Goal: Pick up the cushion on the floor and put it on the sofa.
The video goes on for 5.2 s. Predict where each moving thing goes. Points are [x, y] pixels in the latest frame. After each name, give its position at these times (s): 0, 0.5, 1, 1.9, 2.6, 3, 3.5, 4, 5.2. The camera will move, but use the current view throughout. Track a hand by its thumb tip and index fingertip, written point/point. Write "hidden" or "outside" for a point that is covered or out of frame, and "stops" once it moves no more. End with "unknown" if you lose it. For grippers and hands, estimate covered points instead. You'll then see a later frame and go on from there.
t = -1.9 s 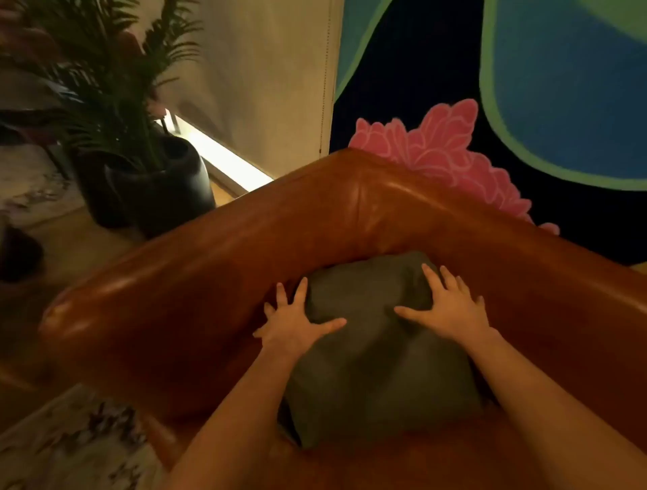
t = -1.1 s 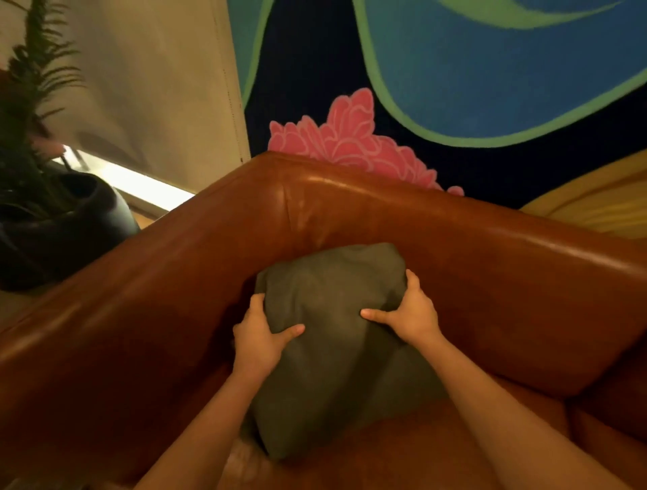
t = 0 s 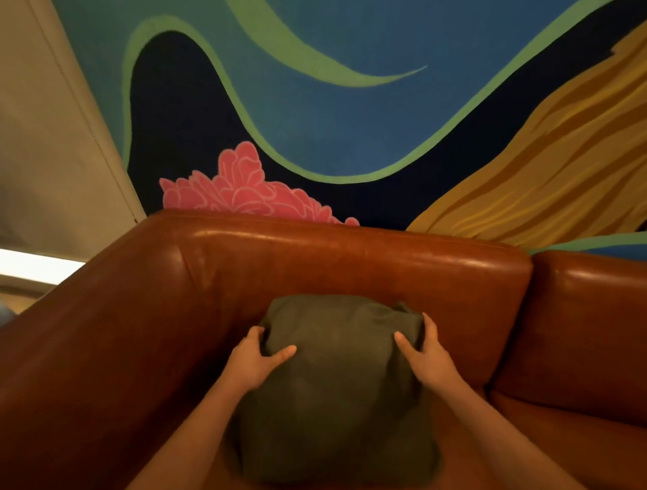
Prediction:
dark gray-green cushion: [339, 389] [340, 391] [309, 375] stops
dark gray-green cushion: hidden hidden outside outside outside outside [565, 446] [586, 452] hidden
left hand: [295, 345]/[265, 327] [303, 341]/[276, 317] [511, 367]/[463, 304] outside outside outside/[513, 346] [564, 475]/[463, 401] [642, 484]/[558, 381] unknown
right hand: [391, 334]/[424, 313] [401, 337]/[431, 324] [534, 392]/[580, 384] outside outside outside outside outside unknown

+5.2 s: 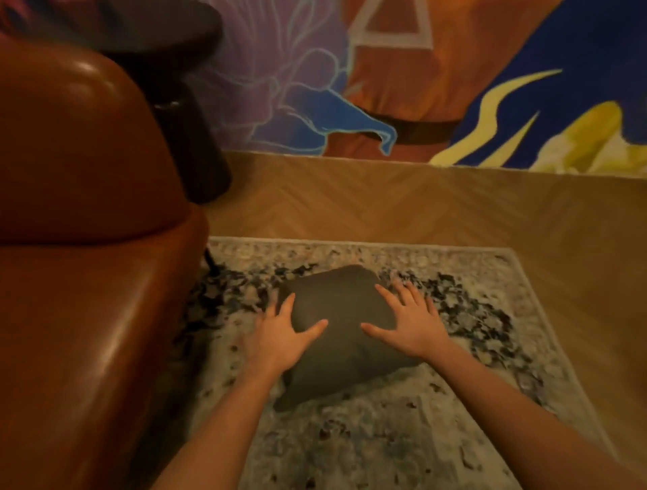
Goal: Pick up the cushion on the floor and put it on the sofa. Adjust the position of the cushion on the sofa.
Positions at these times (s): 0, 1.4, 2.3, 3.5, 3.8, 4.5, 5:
dark gray-green cushion: [344, 335] [222, 283] outside outside outside outside outside
left hand: [328, 320]/[291, 289] [158, 268]/[75, 241] outside outside outside outside outside
right hand: [361, 323]/[376, 282] [279, 229]/[304, 191] outside outside outside outside outside

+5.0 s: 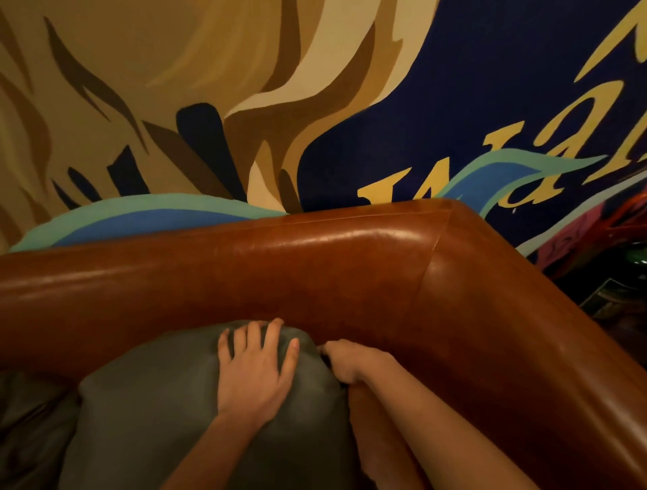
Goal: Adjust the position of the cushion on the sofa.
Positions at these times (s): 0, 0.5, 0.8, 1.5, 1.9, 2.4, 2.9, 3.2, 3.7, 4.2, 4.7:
dark gray-green cushion: [212, 419] [204, 436] [196, 437] [207, 422] [217, 426] [222, 428] [222, 432] [206, 464] [206, 464] [222, 429] [182, 474]
left hand: [294, 345]/[279, 330] [260, 342]/[251, 329] [254, 345]/[231, 307] [254, 319]/[258, 317] [279, 333]/[255, 293] [272, 344]/[250, 318] [269, 325]/[241, 303] [339, 384]/[316, 320] outside/[373, 472] outside/[354, 444] [121, 390]/[119, 350]
right hand: [319, 369]/[308, 363] [283, 379]/[281, 381] [327, 322]/[322, 325] [309, 317]/[327, 306] [317, 313]/[327, 308] [328, 310]/[341, 300] [351, 314]/[365, 282] [375, 395]/[387, 370] outside outside/[386, 474] [187, 432]/[191, 373]

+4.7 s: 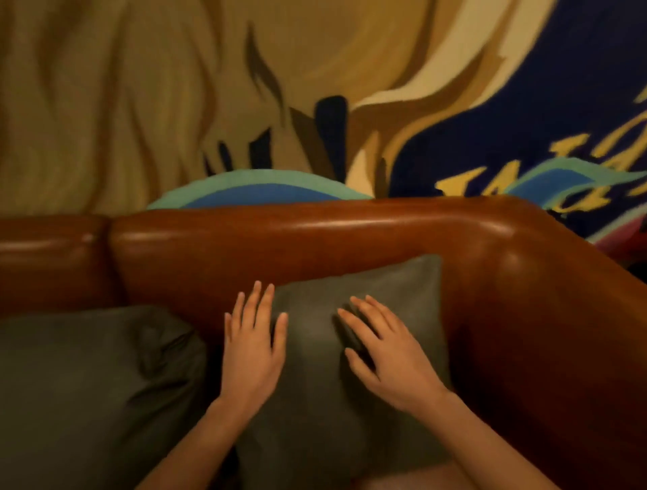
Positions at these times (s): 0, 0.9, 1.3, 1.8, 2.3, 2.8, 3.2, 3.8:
dark gray-green cushion: [342, 379] [339, 357] [340, 360] [341, 359] [340, 354] [342, 354] [346, 355] [347, 366]
left hand: [283, 314]/[271, 287] [241, 302]/[243, 307] [242, 324]/[240, 331] [235, 307]/[207, 306] [225, 307]/[209, 302] [215, 292]/[210, 289] [221, 303]/[206, 297] [222, 331]/[195, 311]
right hand: [344, 347]/[338, 306] [269, 335]/[270, 297] [260, 336]/[264, 294] [262, 336]/[268, 295] [261, 337]/[261, 289] [260, 336]/[262, 291] [264, 332]/[267, 288] [256, 359]/[252, 310]

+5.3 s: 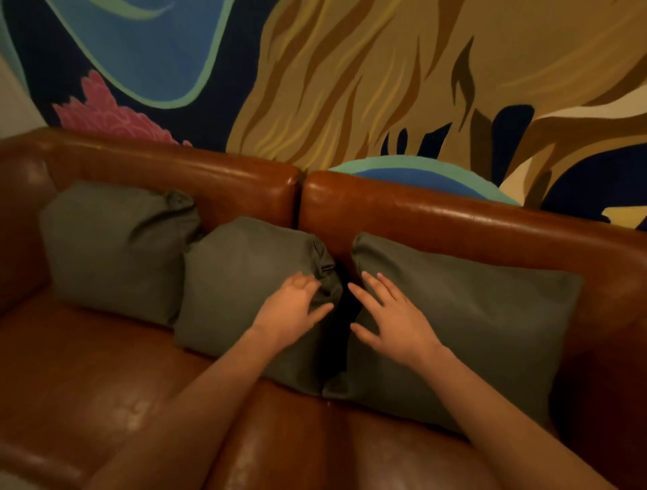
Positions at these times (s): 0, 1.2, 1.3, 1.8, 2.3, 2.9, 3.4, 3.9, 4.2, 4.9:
dark gray-green cushion: [253, 301] [255, 298] [256, 297] [254, 293] [247, 295] [243, 293] [244, 293] [244, 291] [244, 288] [256, 288]
left hand: [332, 302]/[320, 277] [311, 264]/[317, 240] [306, 264]/[314, 239] [289, 264]/[300, 238] [281, 262]/[295, 239] [277, 241]/[286, 237] [272, 237]/[281, 234] [272, 234]/[282, 232] [271, 231]/[279, 229] [290, 224]/[293, 230]
right hand: [350, 322]/[349, 279] [324, 275]/[323, 282] [340, 272]/[339, 278] [332, 265]/[334, 267] [334, 274]/[324, 271] [350, 251]/[347, 252] [338, 244]/[342, 244] [333, 243]/[338, 241] [330, 228]/[339, 231] [272, 275]/[275, 244]

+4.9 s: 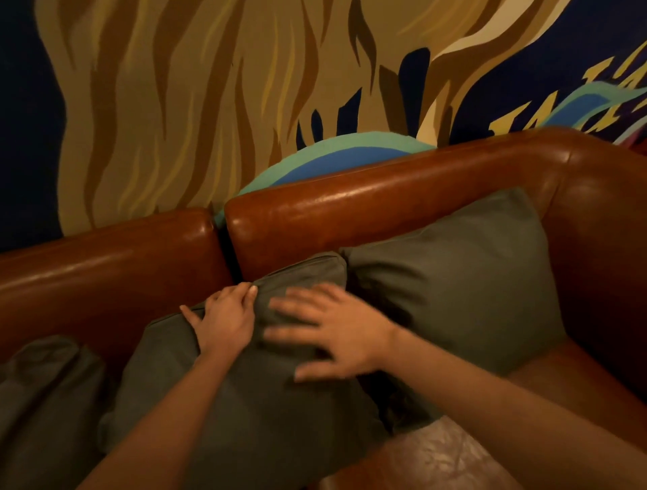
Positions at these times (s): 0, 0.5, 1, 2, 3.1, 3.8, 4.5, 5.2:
dark gray-green cushion: [253, 389] [256, 399] [256, 399] [242, 386] [236, 399] [236, 403] [236, 403] [240, 413]
left hand: [252, 286]/[253, 289] [243, 352]/[222, 313] [111, 398]/[123, 374] [130, 362]/[103, 348] [98, 328]/[99, 327] [166, 342]/[163, 311] outside outside
right hand: [297, 372]/[269, 329] [297, 395]/[264, 342] [167, 420]/[144, 362] [197, 399]/[201, 336] [194, 393]/[197, 332] [184, 407]/[179, 342] outside outside/[168, 459]

